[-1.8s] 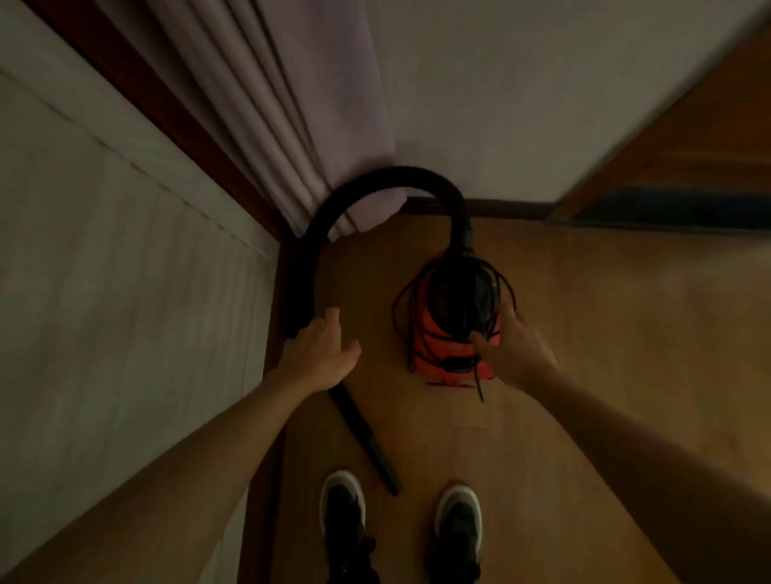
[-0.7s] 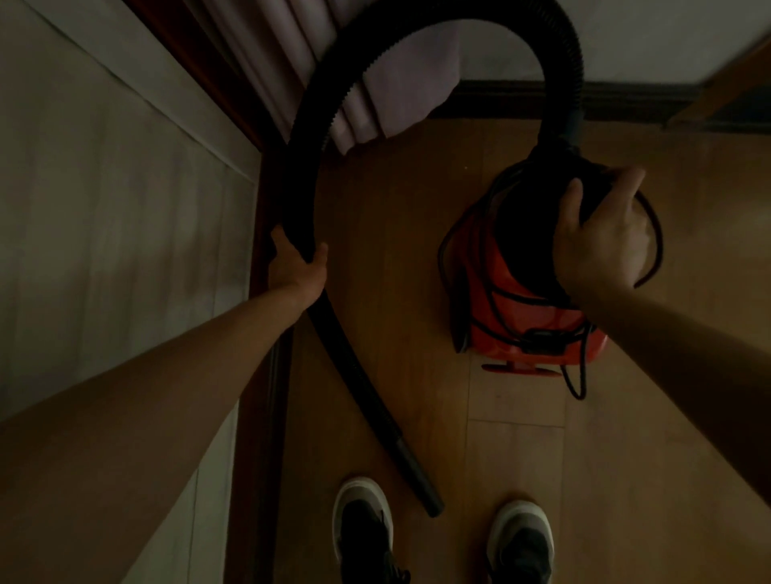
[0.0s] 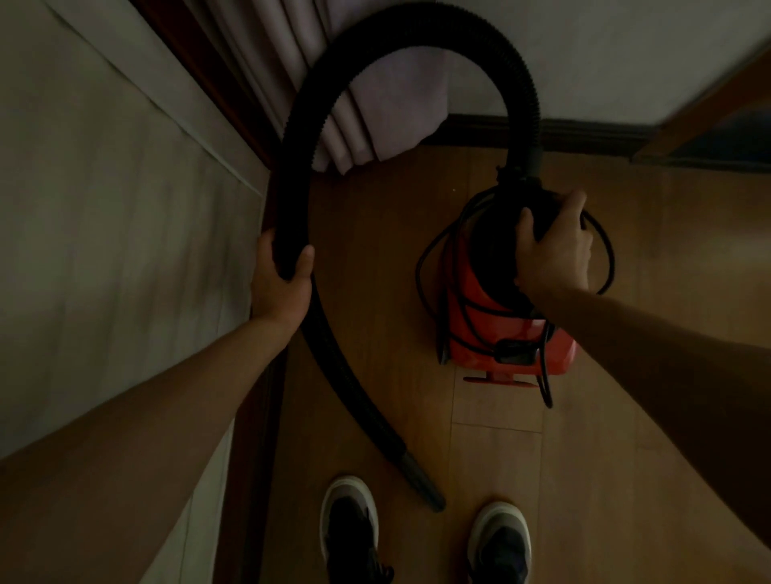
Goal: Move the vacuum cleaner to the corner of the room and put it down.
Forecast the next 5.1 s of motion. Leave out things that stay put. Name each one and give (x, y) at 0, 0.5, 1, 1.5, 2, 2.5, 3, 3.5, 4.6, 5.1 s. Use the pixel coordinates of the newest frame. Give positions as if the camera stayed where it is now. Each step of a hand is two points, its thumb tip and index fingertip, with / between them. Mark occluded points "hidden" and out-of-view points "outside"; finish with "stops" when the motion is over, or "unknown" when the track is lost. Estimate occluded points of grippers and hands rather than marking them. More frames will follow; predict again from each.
red and black vacuum cleaner: (508, 287) (595, 282) hidden hidden hidden hidden hidden hidden hidden hidden
black ribbed vacuum hose: (298, 150) (260, 25) hidden hidden hidden hidden hidden hidden hidden hidden
black power plug with cord: (506, 176) (641, 74) hidden hidden hidden hidden hidden hidden hidden hidden
left hand: (310, 245)/(290, 229) (288, 200)/(254, 175) unknown
right hand: (529, 207)/(551, 201) (691, 124)/(712, 137) unknown

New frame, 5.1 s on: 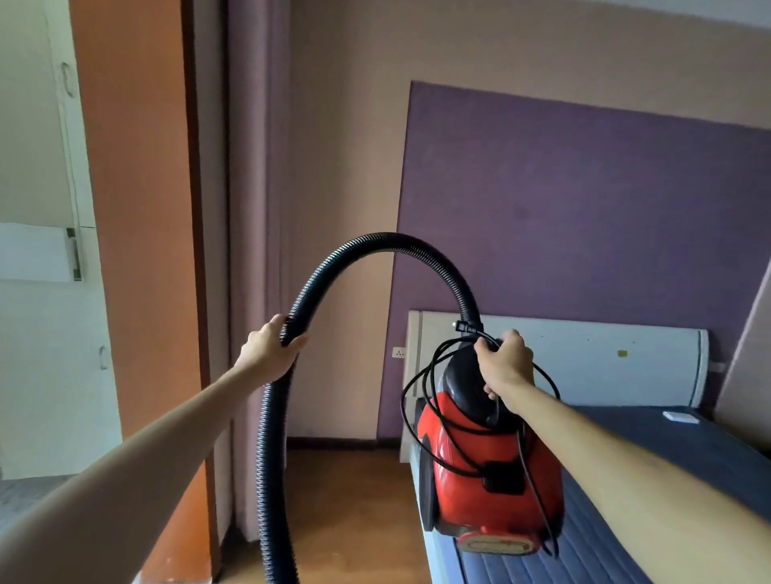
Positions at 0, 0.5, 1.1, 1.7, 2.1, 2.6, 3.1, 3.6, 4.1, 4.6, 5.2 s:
red and black vacuum cleaner: (488, 455) (463, 393) (451, 344) (408, 321) (380, 309) (348, 303) (340, 300) (334, 347) (328, 403) (321, 446) (315, 479)
black ribbed vacuum hose: (301, 311) (324, 297) (340, 281) (318, 277) (294, 276) (271, 279) (286, 291) (284, 352) (281, 430) (272, 480) (269, 518)
black power plug with cord: (465, 328) (446, 301) (431, 282) (392, 276) (363, 270) (323, 275) (296, 290) (293, 349) (295, 408) (293, 448) (290, 479)
left hand: (304, 335)/(291, 325) (326, 313)/(316, 311) (346, 292)/(335, 290) (325, 283)/(317, 282) (300, 281)/(294, 281) (273, 291)/(263, 287) (274, 312)/(265, 311) (286, 375)/(276, 379) (290, 444)/(279, 449) (290, 488)/(280, 495) (286, 527)/(276, 536)
right hand: (483, 340)/(497, 347) (458, 307)/(469, 312) (441, 287)/(447, 291) (399, 279)/(404, 282) (371, 272)/(376, 274) (332, 275)/(336, 278) (310, 289)/(310, 292) (304, 345)/(307, 345) (306, 403)/(308, 400) (305, 443)/(306, 441) (299, 477)/(302, 472)

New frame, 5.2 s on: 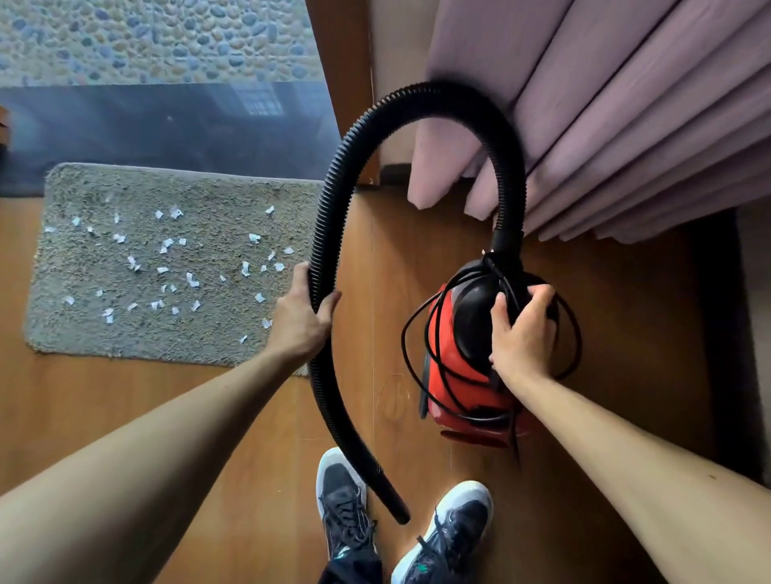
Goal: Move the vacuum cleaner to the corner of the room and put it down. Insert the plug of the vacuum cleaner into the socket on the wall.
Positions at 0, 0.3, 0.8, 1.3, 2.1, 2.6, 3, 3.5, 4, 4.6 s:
red and black vacuum cleaner: (478, 355) (472, 356) (473, 362) (473, 364) (520, 366) stops
black ribbed vacuum hose: (328, 235) (333, 249) (338, 253) (324, 256) (385, 205) stops
black power plug with cord: (493, 260) (483, 274) (485, 281) (492, 285) (502, 292) stops
left hand: (336, 290)/(316, 268) (342, 301)/(325, 286) (345, 303)/(328, 284) (336, 299)/(309, 284) unknown
right hand: (500, 292)/(520, 298) (488, 304)/(507, 308) (493, 310)/(511, 315) (486, 328)/(514, 310) unknown

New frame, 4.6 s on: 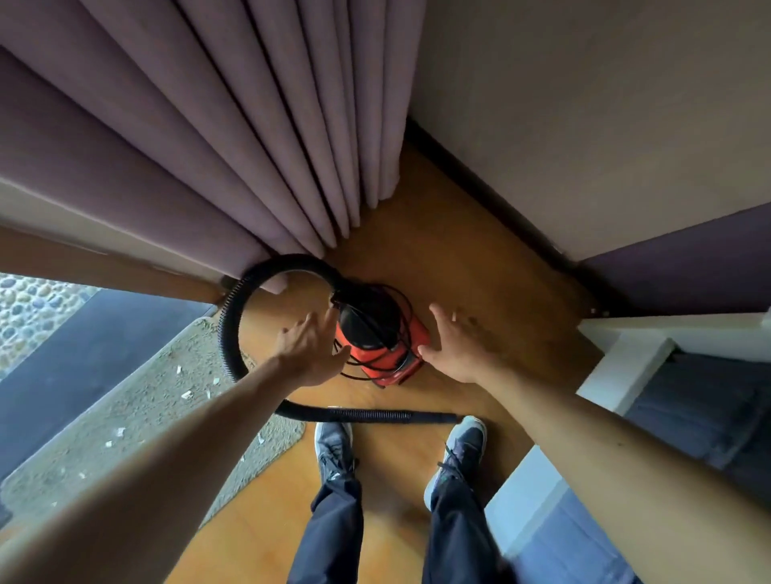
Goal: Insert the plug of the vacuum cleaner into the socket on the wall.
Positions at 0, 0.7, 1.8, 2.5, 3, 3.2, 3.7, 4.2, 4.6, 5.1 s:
black power plug with cord: (343, 299) (343, 299) (337, 298) (382, 250) (480, 153) (551, 46) hidden hidden hidden hidden
left hand: (350, 346)/(338, 305) (382, 350)/(371, 328) (387, 333)/(385, 337) (403, 322)/(403, 330) (452, 285)/(455, 289) (489, 238)/(495, 245) outside unknown
right hand: (420, 343)/(434, 300) (384, 329)/(394, 300) (335, 301)/(340, 283) (378, 253)/(387, 250) (475, 158)/(482, 159) (549, 56)/(551, 64) unknown

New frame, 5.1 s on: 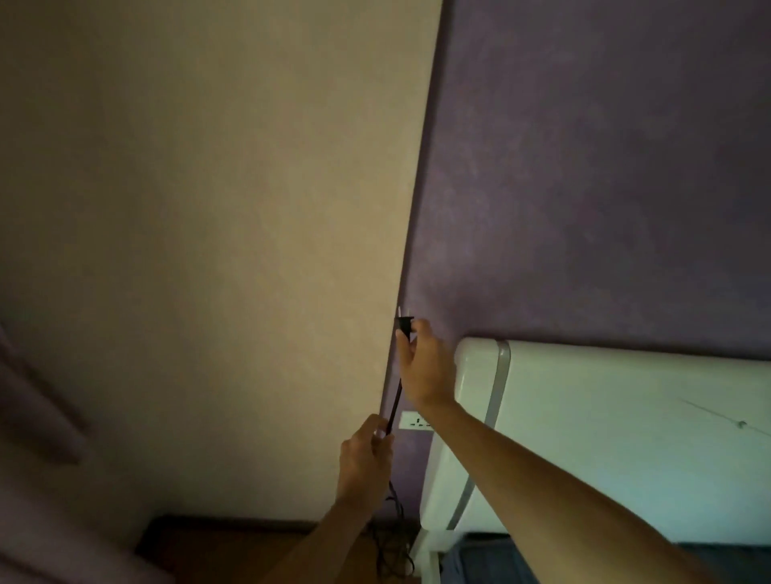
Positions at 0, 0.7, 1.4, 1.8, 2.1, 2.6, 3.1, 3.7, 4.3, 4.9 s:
black power plug with cord: (405, 324) (414, 428) stops
left hand: (387, 436)/(392, 437) (399, 527)/(403, 525) (399, 524)/(403, 529) (402, 524)/(406, 528) (401, 523)/(406, 524) (403, 523)/(405, 526) (400, 520)/(403, 525) (399, 511)/(401, 514) (341, 439)/(318, 418) (134, 513)/(123, 433)
right hand: (399, 328)/(407, 331) (414, 427)/(418, 429) (413, 444)/(420, 437) (414, 447)/(423, 436) (417, 445)/(423, 434) (415, 446)/(422, 433) (417, 443)/(420, 434) (416, 438)/(424, 429) (391, 398)/(410, 369) (301, 450)/(314, 386)

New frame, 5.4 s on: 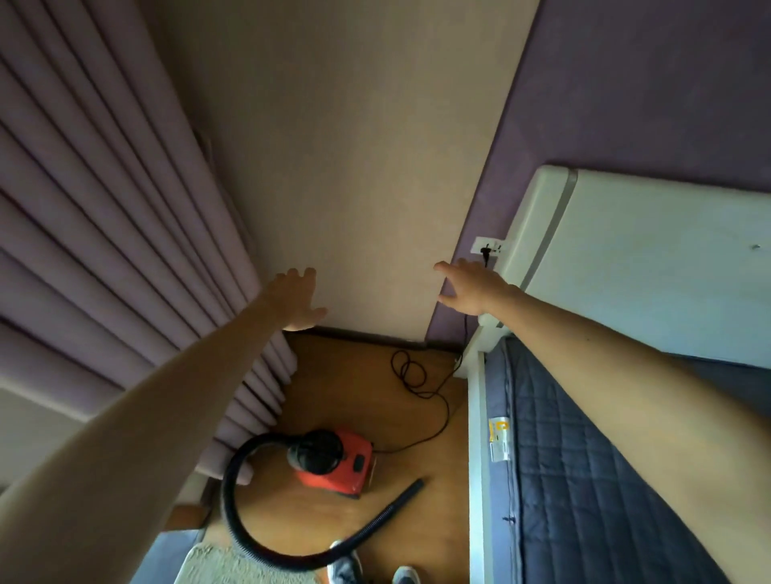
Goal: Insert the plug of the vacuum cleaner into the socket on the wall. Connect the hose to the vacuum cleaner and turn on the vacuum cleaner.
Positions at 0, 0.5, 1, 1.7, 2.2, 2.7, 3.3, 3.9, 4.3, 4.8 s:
black ribbed vacuum hose: (231, 518) (231, 518) (231, 518) (231, 518) (231, 518) (296, 561) (265, 537) (224, 583) outside outside
left hand: (330, 308)/(311, 272) (349, 401)/(328, 368) (349, 488)/(332, 464) (349, 549)/(336, 530) (349, 564)/(339, 546) (355, 562)/(350, 542) (357, 547)/(345, 525) (314, 550)/(299, 545) (280, 577)/(260, 573) outside
right hand: (437, 295)/(435, 265) (438, 385)/(438, 356) (416, 458)/(419, 432) (392, 529)/(401, 515) (380, 533)/(394, 537) (384, 520)/(393, 532) (376, 483)/(390, 472) (297, 491)/(310, 472) (230, 540)/(224, 494) outside/(168, 582)

